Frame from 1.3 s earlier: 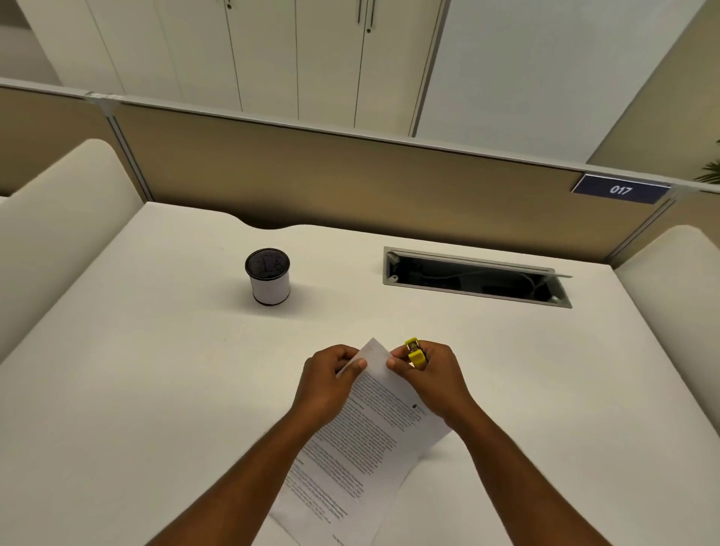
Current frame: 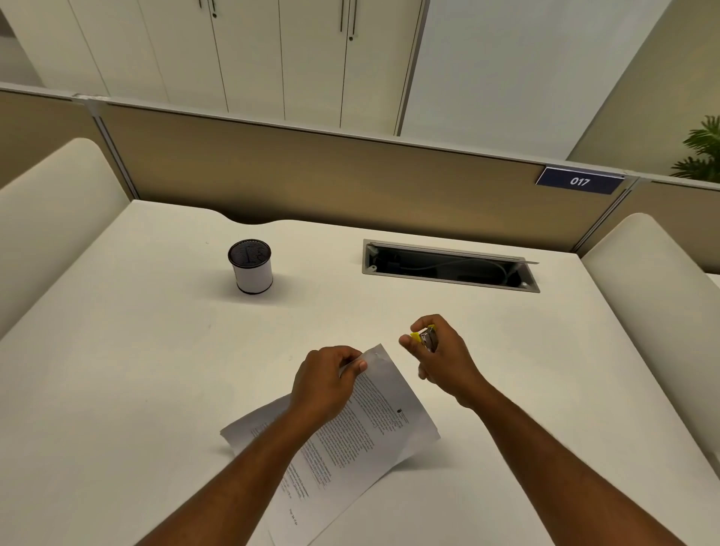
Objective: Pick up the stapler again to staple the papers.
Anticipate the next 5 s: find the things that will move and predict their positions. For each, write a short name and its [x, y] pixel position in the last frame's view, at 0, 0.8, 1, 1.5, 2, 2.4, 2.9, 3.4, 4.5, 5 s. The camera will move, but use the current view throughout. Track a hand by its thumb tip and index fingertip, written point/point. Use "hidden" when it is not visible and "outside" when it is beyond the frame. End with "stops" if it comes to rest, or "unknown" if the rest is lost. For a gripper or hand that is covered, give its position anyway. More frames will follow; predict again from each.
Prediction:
small yellow and silver stapler: [425, 338] [393, 348] [392, 356] [394, 356] [393, 359] [406, 365] [406, 356] [408, 359] [451, 414] [450, 405]
stack of printed papers: [338, 439] [339, 439] [337, 439] [334, 442] [330, 443] [333, 443] [339, 447] [342, 447] [381, 457] [383, 453]
left hand: [366, 358]/[364, 358] [370, 356]/[368, 358] [370, 356]/[369, 356] [372, 357]/[369, 358] [370, 360]/[368, 357] [366, 358]/[364, 355] [374, 363]/[372, 362] [370, 361]/[369, 359] [336, 379]/[342, 385] [338, 409]/[337, 406]
right hand: [400, 336]/[412, 331] [386, 353]/[380, 342] [378, 363]/[381, 349] [377, 359]/[382, 355] [378, 366]/[378, 351] [383, 383]/[388, 355] [386, 361]/[389, 361] [385, 362]/[394, 365] [429, 422]/[432, 426] [432, 409]/[442, 416]

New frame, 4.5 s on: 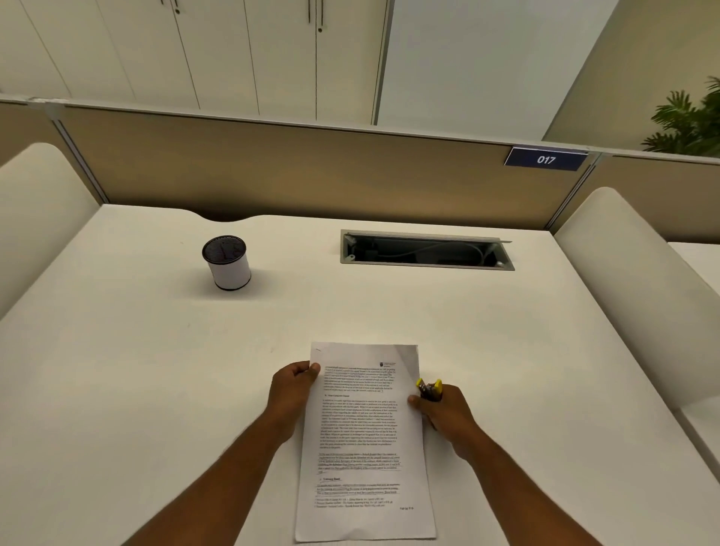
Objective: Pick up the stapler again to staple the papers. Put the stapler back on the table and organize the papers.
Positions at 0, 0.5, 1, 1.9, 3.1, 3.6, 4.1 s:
small yellow and silver stapler: [430, 391] [429, 382] [363, 348] [233, 361] [243, 366] stops
stack of printed papers: [363, 437] [367, 433] [368, 437] [360, 414] [409, 391] [463, 342] [510, 318]
left hand: [316, 366]/[322, 371] [320, 395]/[319, 393] [325, 395]/[323, 392] [310, 403]/[310, 407] [359, 353]/[360, 346] [411, 351]/[418, 341] [468, 319]/[474, 322]
right hand: [410, 400]/[413, 404] [412, 388]/[423, 394] [363, 364]/[364, 344] [241, 372]/[235, 354] [449, 387]/[447, 377] [502, 366]/[502, 353] [560, 332]/[557, 322]

